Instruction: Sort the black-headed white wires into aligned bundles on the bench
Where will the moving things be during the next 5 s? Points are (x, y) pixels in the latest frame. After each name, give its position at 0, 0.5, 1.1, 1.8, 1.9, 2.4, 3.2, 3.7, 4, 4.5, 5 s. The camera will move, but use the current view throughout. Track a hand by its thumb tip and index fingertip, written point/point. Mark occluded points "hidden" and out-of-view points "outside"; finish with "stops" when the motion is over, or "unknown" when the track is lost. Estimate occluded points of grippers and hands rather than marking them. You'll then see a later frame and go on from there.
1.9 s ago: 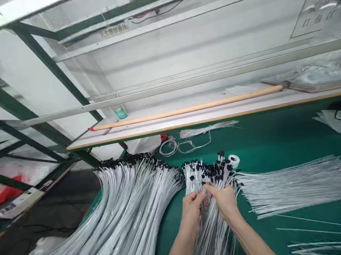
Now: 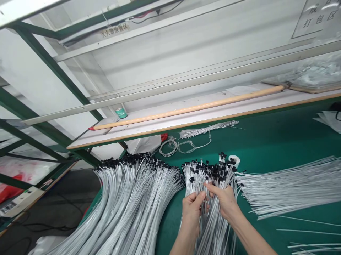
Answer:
left hand: (206, 190)/(208, 196) (205, 190)/(207, 195) (207, 192)/(209, 200) (196, 187)/(204, 194) (194, 186)/(204, 192) (204, 190)/(206, 195) (195, 187)/(202, 189) (203, 189)/(202, 197) (208, 193)/(210, 198) (205, 191)/(208, 195) (200, 190)/(203, 192)
right hand: (205, 182)/(210, 188) (208, 183)/(211, 185) (201, 182)/(204, 184) (208, 183)/(209, 180) (207, 182)/(209, 185) (201, 185)/(202, 182) (208, 182)/(211, 184) (203, 184)/(204, 183) (202, 187)/(206, 187) (203, 186)/(206, 185) unknown

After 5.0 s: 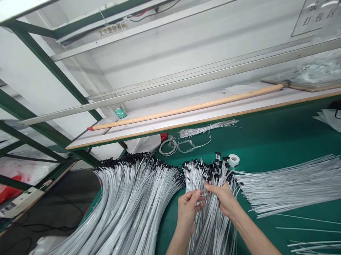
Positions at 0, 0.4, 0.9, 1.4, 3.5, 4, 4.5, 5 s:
bundle of black-headed white wires: (215, 216) (214, 216) (214, 216) (214, 218) outside outside (176, 198) (213, 162)
left hand: (200, 189)/(203, 192) (202, 188)/(205, 199) (202, 189)/(207, 195) (203, 189)/(211, 194) unknown

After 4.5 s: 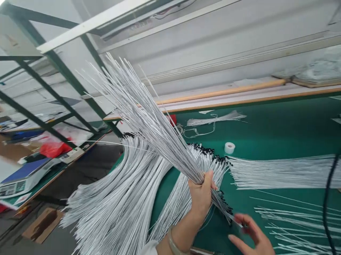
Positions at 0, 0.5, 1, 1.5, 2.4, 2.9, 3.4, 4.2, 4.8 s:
bundle of black-headed white wires: (169, 145) (201, 135) (223, 145) (222, 133) (195, 138) (200, 141) (201, 139) (196, 146) (203, 145)
left hand: (211, 170)/(213, 187) (242, 176)/(236, 179) (260, 199)/(251, 187) (252, 170)/(250, 177) (237, 166)/(231, 162) (245, 172)/(236, 165) (248, 179)/(238, 162) (250, 185)/(247, 182) (244, 176)/(238, 152)
right hand: (228, 227)/(232, 209) (218, 195)/(218, 195) (224, 200)/(224, 191) (223, 202)/(225, 184) (234, 212)/(233, 193) (225, 210)/(237, 187) (227, 205)/(227, 200) (226, 211)/(225, 199) (227, 207)/(227, 210)

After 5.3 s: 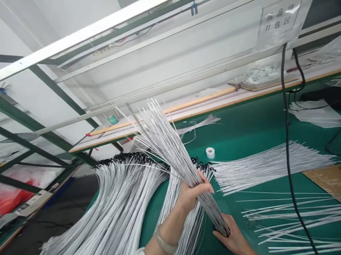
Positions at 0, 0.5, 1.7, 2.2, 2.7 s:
bundle of black-headed white wires: (180, 161) (169, 173) (178, 161) (192, 157) (184, 153)
left hand: (211, 187)/(206, 179) (195, 181)/(190, 175) (224, 190)/(216, 179) (242, 197)/(234, 190) (220, 176)/(216, 184)
right hand: (215, 230)/(213, 215) (227, 235)/(216, 220) (222, 232)/(222, 229) unknown

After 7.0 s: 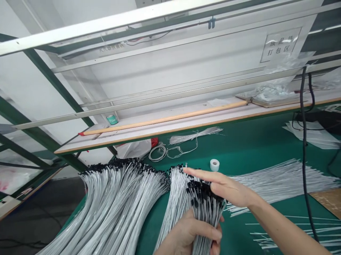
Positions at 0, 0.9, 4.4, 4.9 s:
bundle of black-headed white wires: (205, 225) (198, 223) hidden hidden
white tape roll: (215, 165) (215, 165) (214, 163) (206, 177)
left hand: (217, 235)/(221, 220) (210, 225)/(216, 215) unknown
right hand: (210, 190)/(188, 173) (223, 178)/(202, 168) (209, 168)/(215, 160) (207, 178)/(207, 170)

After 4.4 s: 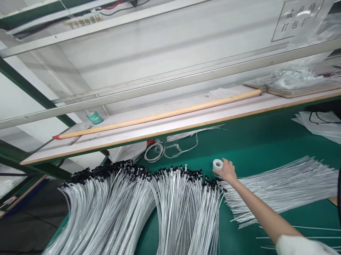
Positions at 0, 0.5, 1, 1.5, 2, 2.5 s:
white tape roll: (218, 166) (210, 186) outside outside outside outside
right hand: (212, 171)/(219, 161) (211, 188)/(210, 175) outside outside outside outside

